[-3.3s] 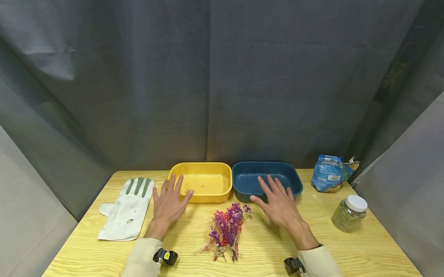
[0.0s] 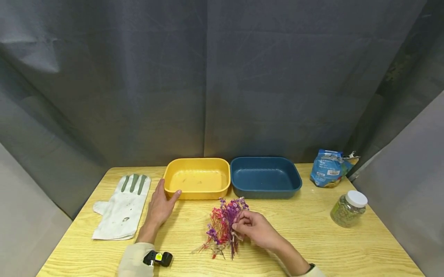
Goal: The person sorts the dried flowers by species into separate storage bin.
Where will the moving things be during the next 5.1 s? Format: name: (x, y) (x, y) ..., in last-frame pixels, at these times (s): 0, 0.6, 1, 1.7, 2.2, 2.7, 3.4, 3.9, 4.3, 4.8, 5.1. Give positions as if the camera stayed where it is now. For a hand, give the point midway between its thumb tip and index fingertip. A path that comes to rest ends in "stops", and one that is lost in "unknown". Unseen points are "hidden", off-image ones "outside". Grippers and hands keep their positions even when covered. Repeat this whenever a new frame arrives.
purple dried flower sprig: (231, 215) (231, 195) (228, 180) (221, 169) (210, 178) stops
right hand: (241, 225) (240, 201) (237, 185) (230, 174) (229, 171) (233, 173) (236, 188) (238, 199) (240, 208) (242, 223) (240, 228)

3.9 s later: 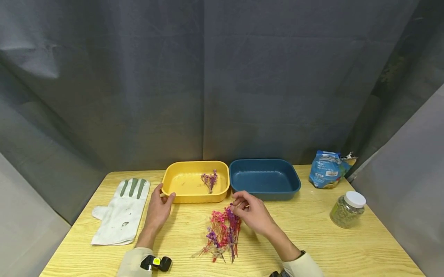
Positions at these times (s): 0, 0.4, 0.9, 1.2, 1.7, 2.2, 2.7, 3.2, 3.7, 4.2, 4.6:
long purple dried flower sprig: (234, 218) (234, 218) (234, 218) (234, 218) (234, 215) (235, 213) (240, 206) (238, 202) (235, 194) (229, 182) (226, 171)
right hand: (238, 201) (240, 210) (242, 225) (240, 231) (237, 235) (242, 232) (250, 220) (248, 216) (245, 207) (238, 196) (233, 184)

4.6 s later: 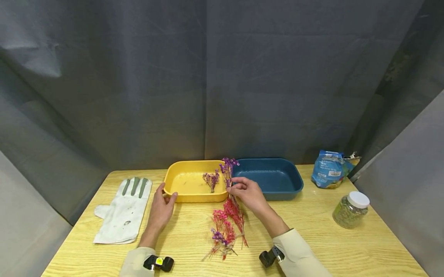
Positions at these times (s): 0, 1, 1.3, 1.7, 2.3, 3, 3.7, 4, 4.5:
long purple dried flower sprig: (228, 171) (214, 175) stops
right hand: (235, 184) (227, 174) (229, 176) (234, 182) (238, 195) (235, 216) (233, 235) (231, 238) (232, 241)

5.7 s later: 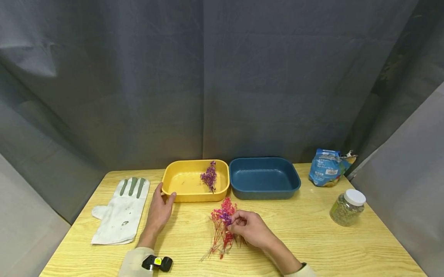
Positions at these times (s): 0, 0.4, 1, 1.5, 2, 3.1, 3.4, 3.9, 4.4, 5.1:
small purple dried flower sprig: (226, 219) (228, 204) (221, 182) (217, 175) (221, 181) stops
left hand: (176, 186) (176, 186) (176, 186) (176, 186) (176, 186) (191, 184) (203, 188) (221, 202) (221, 221) (224, 233)
right hand: (235, 224) (236, 205) (229, 185) (223, 174) (224, 172) (243, 193) (251, 195) (270, 194) (288, 190) (300, 181)

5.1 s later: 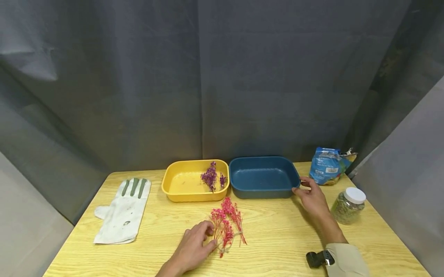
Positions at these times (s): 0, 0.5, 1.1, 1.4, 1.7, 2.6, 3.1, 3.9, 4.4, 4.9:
bunch of pink dried flowers: (226, 220) (226, 220) (226, 220) (226, 220) (226, 220) (230, 224) (226, 222) (224, 218) (237, 225) (229, 220)

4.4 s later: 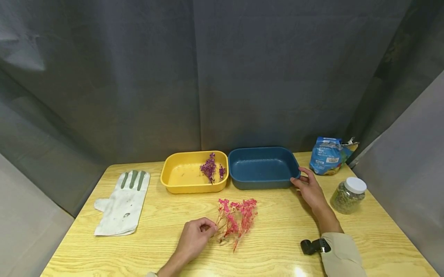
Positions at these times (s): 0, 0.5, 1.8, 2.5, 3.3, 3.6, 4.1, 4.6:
bunch of pink dried flowers: (237, 217) (228, 212) (225, 210) (236, 214) (228, 211) stops
left hand: (225, 226) (222, 225) (223, 231) (227, 229) (228, 230) (224, 230) (221, 225) (226, 205)

